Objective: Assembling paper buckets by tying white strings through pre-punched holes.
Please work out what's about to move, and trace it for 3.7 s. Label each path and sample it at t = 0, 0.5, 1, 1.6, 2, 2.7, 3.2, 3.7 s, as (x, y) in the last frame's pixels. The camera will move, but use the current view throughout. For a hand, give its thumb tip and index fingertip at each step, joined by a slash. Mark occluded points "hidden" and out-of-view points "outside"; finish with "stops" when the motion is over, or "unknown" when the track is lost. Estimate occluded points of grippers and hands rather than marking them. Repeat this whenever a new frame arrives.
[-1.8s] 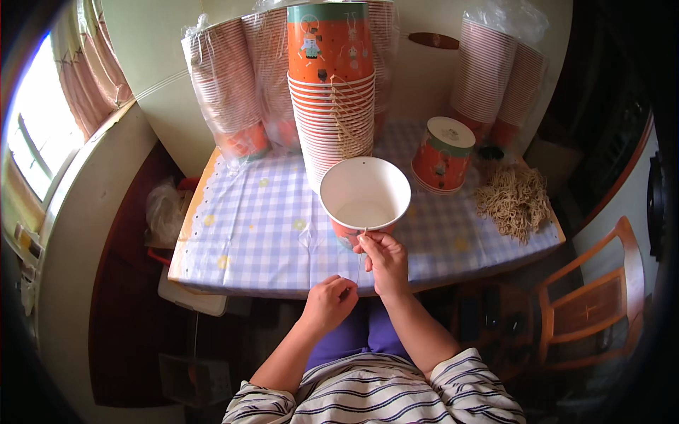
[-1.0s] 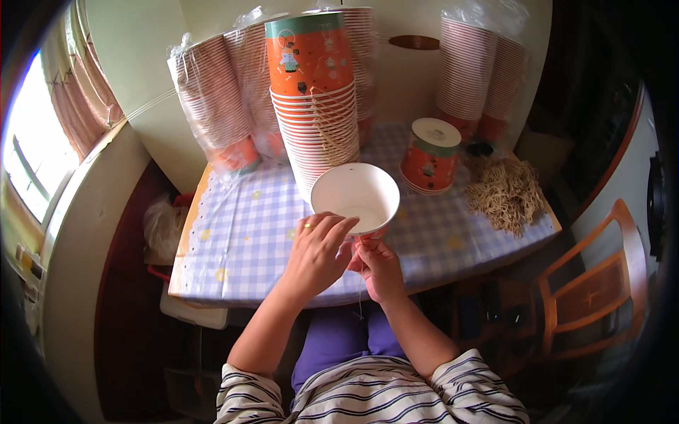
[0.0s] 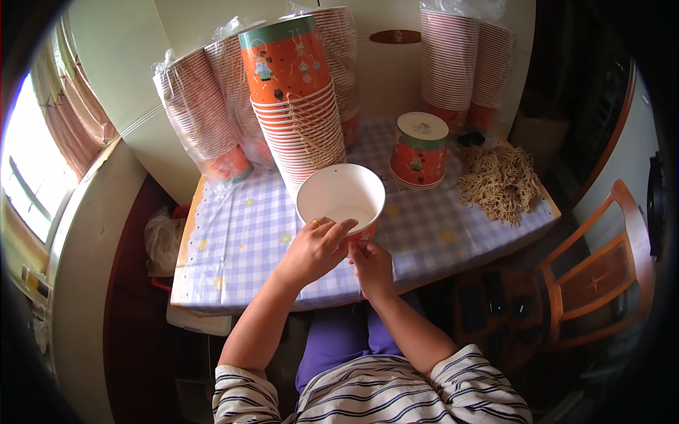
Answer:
orange paper bucket: (341, 205) (340, 204) (340, 217) (370, 212) stops
white string: (351, 244) (349, 241) (372, 274) (329, 300) (340, 297) (363, 291) (351, 300) (352, 295)
left hand: (345, 242)/(353, 223) (345, 246)/(350, 221) (369, 284)/(368, 264) (322, 308)/(328, 319) (353, 294)/(360, 307) (346, 303)/(356, 311) (348, 303)/(354, 307) (347, 296)/(354, 300)
right hand: (349, 243)/(346, 249) (349, 242)/(348, 249) (375, 242)/(369, 244) (417, 227)/(420, 218) (341, 320)/(332, 283) (373, 280)/(374, 277) (354, 309)/(344, 294) (359, 297)/(357, 293)

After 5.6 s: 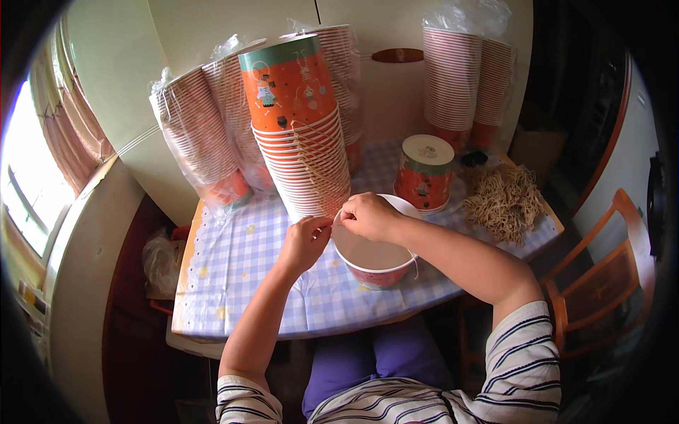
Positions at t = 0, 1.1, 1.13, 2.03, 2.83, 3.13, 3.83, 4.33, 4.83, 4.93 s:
orange paper bucket: (377, 248) (379, 247) (379, 247) (373, 237) (365, 248) (364, 255) (361, 252) (365, 252) stops
white string: (336, 217) (337, 217) (337, 217) (361, 265) (371, 276) (360, 279) (355, 291) stops
left hand: (328, 229)/(330, 220) (333, 229)/(335, 223) (333, 228)/(334, 224) (328, 285)/(333, 283) (333, 304)/(339, 305) (337, 291)/(344, 284) (344, 296)/(346, 294) stops
right hand: (348, 221)/(349, 222) (344, 222)/(343, 222) (344, 222)/(343, 223) (388, 275)/(376, 266) (393, 267)/(394, 261) (386, 273)/(385, 268) (367, 278)/(367, 271) (367, 297)/(366, 292) (368, 301)/(369, 295) (368, 299)/(371, 295)

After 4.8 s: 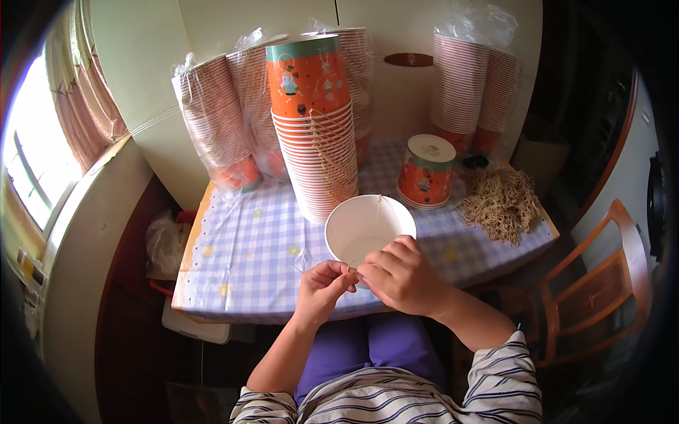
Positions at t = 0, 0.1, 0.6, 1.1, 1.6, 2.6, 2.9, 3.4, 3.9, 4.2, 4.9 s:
orange paper bucket: (369, 233) (370, 233) (370, 236) (372, 237) (370, 237) (358, 233) stops
left hand: (350, 274)/(352, 272) (349, 274)/(351, 272) (346, 281)/(348, 279) (352, 288)/(349, 286) (350, 288)/(346, 285) (351, 289)/(346, 285) (349, 286)/(348, 282) (348, 284)/(348, 281) (347, 286)/(344, 283) (349, 281)/(349, 276) (344, 281)/(344, 279)
right hand: (369, 278)/(371, 272) (369, 277)/(372, 273) (375, 285)/(377, 284) (375, 283)/(377, 278) (361, 287)/(360, 277) (361, 275)/(359, 277) (362, 275)/(358, 276) stops

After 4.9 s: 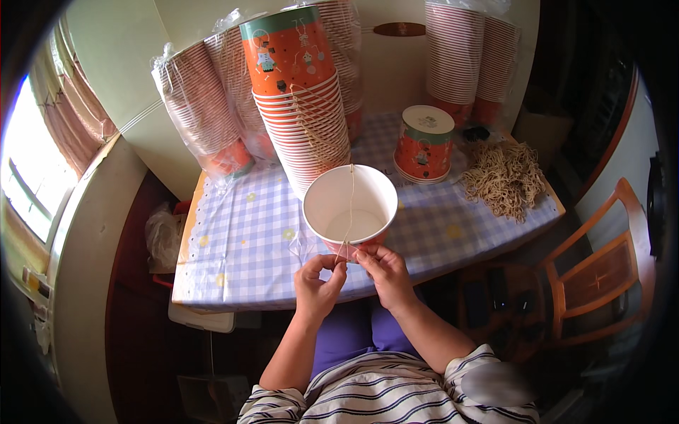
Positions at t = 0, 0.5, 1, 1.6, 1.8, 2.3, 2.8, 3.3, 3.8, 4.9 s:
orange paper bucket: (350, 210) (350, 210) (351, 209) (352, 210) (351, 209) (351, 210) (333, 211) (339, 206) (343, 206) (345, 206)
white string: (347, 236) (347, 240) (346, 240) (347, 239) (345, 238) (344, 231) (319, 226) (323, 217) (323, 216) (321, 240)
left hand: (340, 264)/(341, 263) (348, 263)/(345, 256) (339, 263)/(342, 261) (343, 265)/(342, 265) (343, 265)/(344, 266) (343, 271)/(346, 272) (332, 270)/(331, 271) (354, 259)/(349, 247) (356, 261)/(355, 254) (352, 268)/(353, 261)
right hand: (359, 252)/(354, 254) (358, 252)/(353, 256) (359, 252)/(354, 251) (360, 250)/(356, 250) (360, 249)/(358, 250) (350, 265)/(346, 263) (357, 245)/(354, 246) (363, 242)/(358, 244) (359, 248)/(357, 246) (357, 249)/(359, 249)

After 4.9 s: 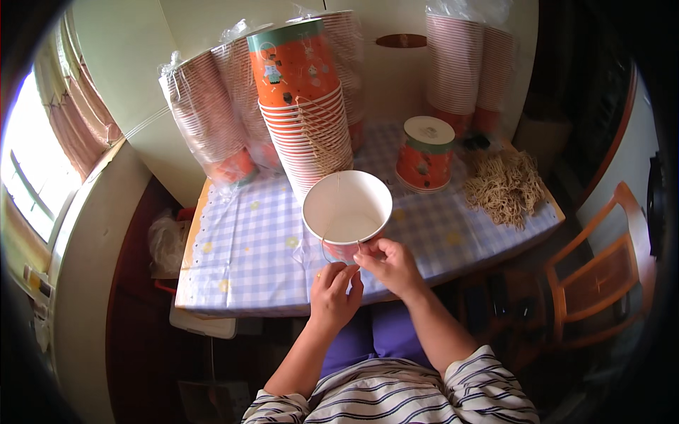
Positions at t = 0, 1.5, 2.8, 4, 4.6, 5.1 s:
orange paper bucket: (347, 215) (347, 213) (347, 210) (361, 210) (350, 227) (342, 221)
white string: (324, 248) hidden hidden hidden (342, 276) (305, 255)
left hand: (353, 276)/(355, 269) (354, 247)/(353, 241) (358, 249)/(364, 234) (353, 247)/(363, 242) (331, 256)/(343, 232) (381, 246)/(381, 236)
right hand: (358, 257)/(360, 257) (364, 258)/(360, 259) (358, 257)/(357, 263) (359, 305)/(354, 283) (392, 238)/(394, 231) (380, 241)/(381, 240)

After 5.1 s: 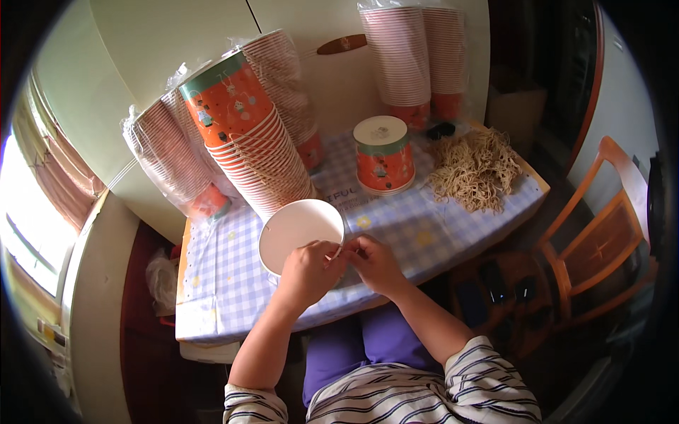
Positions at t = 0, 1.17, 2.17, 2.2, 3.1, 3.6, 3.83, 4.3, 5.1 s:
orange paper bucket: (301, 241) (300, 238) (321, 204) (322, 202) (233, 61) (246, 93) stops
white string: (272, 278) (271, 278) (330, 203) (331, 204) (245, 84) (260, 106) (263, 108) (263, 109) (255, 118)
left hand: (340, 259)/(341, 249) (339, 251)/(331, 254) (296, 268)/(294, 264) (295, 271)/(293, 267) (333, 270)/(331, 266) stops
right hand: (343, 253)/(346, 251) (345, 256)/(344, 249) (354, 258)/(363, 244) (360, 254)/(365, 242) (242, 12)/(243, 17) (239, 41)/(243, 44) (239, 46)/(244, 48) (238, 52)/(242, 53) (385, 149)/(386, 132)

